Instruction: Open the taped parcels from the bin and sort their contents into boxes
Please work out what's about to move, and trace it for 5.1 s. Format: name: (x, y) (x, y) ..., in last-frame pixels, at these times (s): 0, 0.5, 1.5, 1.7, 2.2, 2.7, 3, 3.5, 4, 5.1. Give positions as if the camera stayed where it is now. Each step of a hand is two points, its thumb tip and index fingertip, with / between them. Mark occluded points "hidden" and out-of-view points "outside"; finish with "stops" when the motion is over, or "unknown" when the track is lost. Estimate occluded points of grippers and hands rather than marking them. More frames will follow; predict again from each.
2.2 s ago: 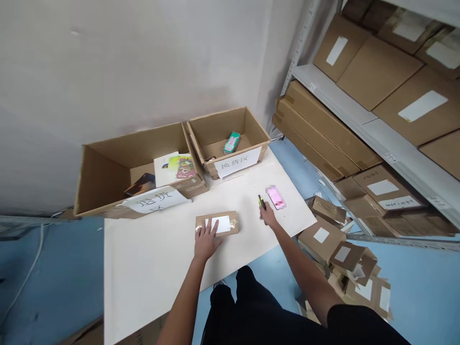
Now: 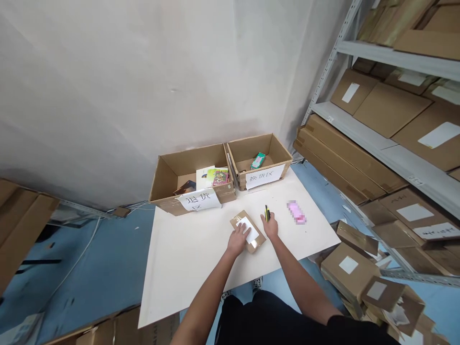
small cardboard parcel with white label: (248, 232) (247, 230) (227, 241) (227, 244) (227, 243) (223, 250) (227, 249) (224, 254) (229, 248) (218, 250)
yellow and black utility knife: (267, 216) (277, 245) (263, 235) stops
left hand: (242, 240)/(249, 228) (256, 241)/(251, 225) (235, 243)/(224, 235) (225, 245)/(219, 235) (222, 244)/(218, 239) (209, 251)/(204, 239) (226, 259)/(226, 258) (224, 283)/(225, 269) (226, 279)/(227, 275) (216, 279)/(219, 274)
right hand: (262, 215)/(265, 215) (273, 234)/(273, 239) (266, 228)/(268, 229) (249, 232)/(254, 225) (234, 239)/(240, 226) (232, 239)/(239, 224) (240, 238)/(248, 225) (236, 244)/(231, 228) (235, 241)/(235, 224) (218, 256)/(219, 240)

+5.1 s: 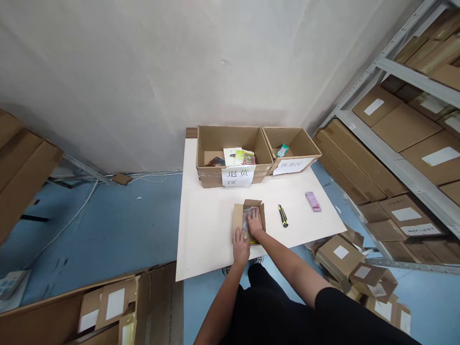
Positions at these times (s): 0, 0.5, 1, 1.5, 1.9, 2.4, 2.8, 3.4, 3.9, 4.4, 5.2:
small cardboard parcel with white label: (249, 221) (251, 221) (250, 222) (251, 224) (240, 217) (234, 223) (234, 225) (231, 221) (207, 222) stops
blue and yellow book: (248, 223) (251, 220) (251, 224) (252, 222) (246, 217) (246, 224) (242, 221) (235, 213) (252, 213) (260, 205) (276, 196)
translucent white wrapping sheet: (248, 219) (251, 217) (250, 220) (250, 218) (243, 213) (240, 220) (235, 218) (230, 211) (247, 211) (252, 210) (259, 208)
left hand: (248, 245)/(250, 241) (249, 244)/(251, 241) (248, 244)/(250, 242) (242, 233)/(231, 218) (238, 228)/(235, 212) (233, 233)/(226, 219) (228, 230)/(221, 217) (224, 232)/(224, 219) (201, 230)/(198, 219) (245, 224)/(248, 214) (256, 211)/(257, 212)
right hand: (247, 228)/(246, 214) (247, 228)/(244, 219) (250, 225)/(247, 214) (254, 229)/(249, 220) (251, 224)/(255, 214) (241, 225)/(247, 213) (237, 228)/(243, 211) (237, 224)/(236, 216) (257, 215)/(259, 208) (263, 214)/(262, 209) (270, 223)/(266, 212)

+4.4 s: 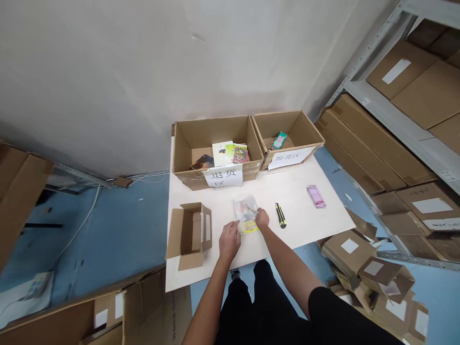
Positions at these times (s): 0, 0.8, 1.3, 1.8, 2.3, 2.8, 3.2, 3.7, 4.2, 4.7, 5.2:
blue and yellow book: (247, 215) (266, 203) (252, 211) (238, 218) (238, 218) (238, 220) (244, 219) (251, 217) (259, 202) (268, 174) (270, 160)
translucent white wrapping sheet: (247, 211) (256, 208) (247, 214) (248, 213) (228, 223) stops
left hand: (234, 233)/(237, 221) (249, 215)/(250, 215) unknown
right hand: (259, 216)/(258, 210) (266, 225)/(262, 213) (267, 228)/(262, 215) (266, 234)/(261, 219) (260, 232)/(254, 217) (253, 239)/(246, 223) (255, 236)/(248, 222) (255, 234)/(249, 221) (266, 205)/(262, 194) (301, 186)/(290, 172) (295, 182)/(289, 162)

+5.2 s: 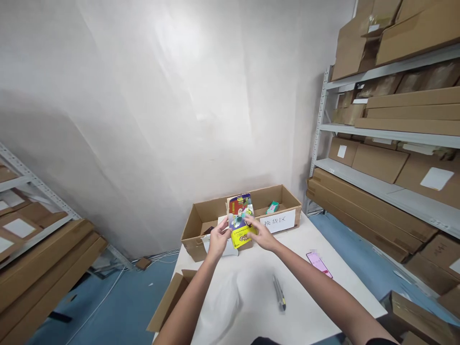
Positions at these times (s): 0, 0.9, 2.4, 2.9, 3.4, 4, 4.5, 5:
small cardboard parcel with white label: (175, 299) (175, 299) (175, 299) (175, 299) (169, 332) (184, 304) (221, 290) (390, 325)
translucent white wrapping sheet: (234, 299) (234, 299) (258, 303) (256, 289) (191, 290) (203, 310) (233, 295) (364, 320)
left hand: (235, 227)/(230, 215) (225, 229)/(222, 217) (247, 335)/(244, 322) (218, 318)/(222, 307) outside/(181, 334) (182, 342)/(181, 327) (210, 329)/(214, 325) outside
right hand: (247, 232)/(244, 219) (239, 225)/(240, 212) (255, 307)/(255, 294) (255, 283)/(253, 277) (176, 307)/(173, 303) (180, 339)/(188, 318) (227, 336)/(227, 326) outside

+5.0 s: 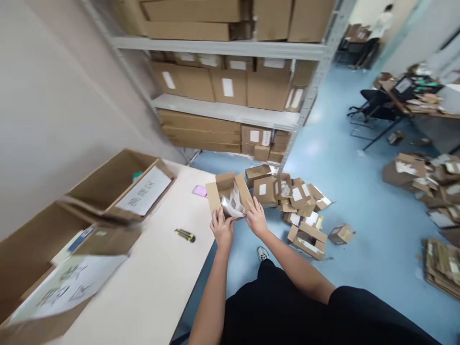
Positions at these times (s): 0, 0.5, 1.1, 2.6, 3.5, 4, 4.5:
small cardboard parcel with white label: (229, 197) (303, 177) (318, 186) hidden hidden hidden hidden
translucent white wrapping sheet: (232, 202) (302, 183) hidden hidden hidden hidden hidden
left hand: (233, 221)/(233, 219) (295, 194)/(296, 193) (297, 197)/(301, 189) outside outside outside outside
right hand: (246, 216)/(244, 215) (309, 199)/(307, 197) (321, 200)/(321, 192) outside outside outside outside

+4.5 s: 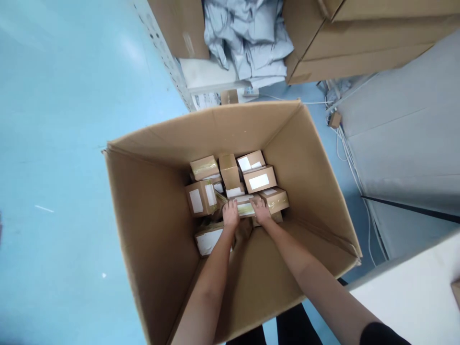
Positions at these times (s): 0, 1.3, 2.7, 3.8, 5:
small cardboard parcel with shiny yellowish tape: (245, 207) (248, 220) outside outside outside
left hand: (235, 213)/(236, 200) (236, 231)/(243, 210) outside outside outside
right hand: (256, 217)/(250, 200) (262, 232)/(250, 207) outside outside outside

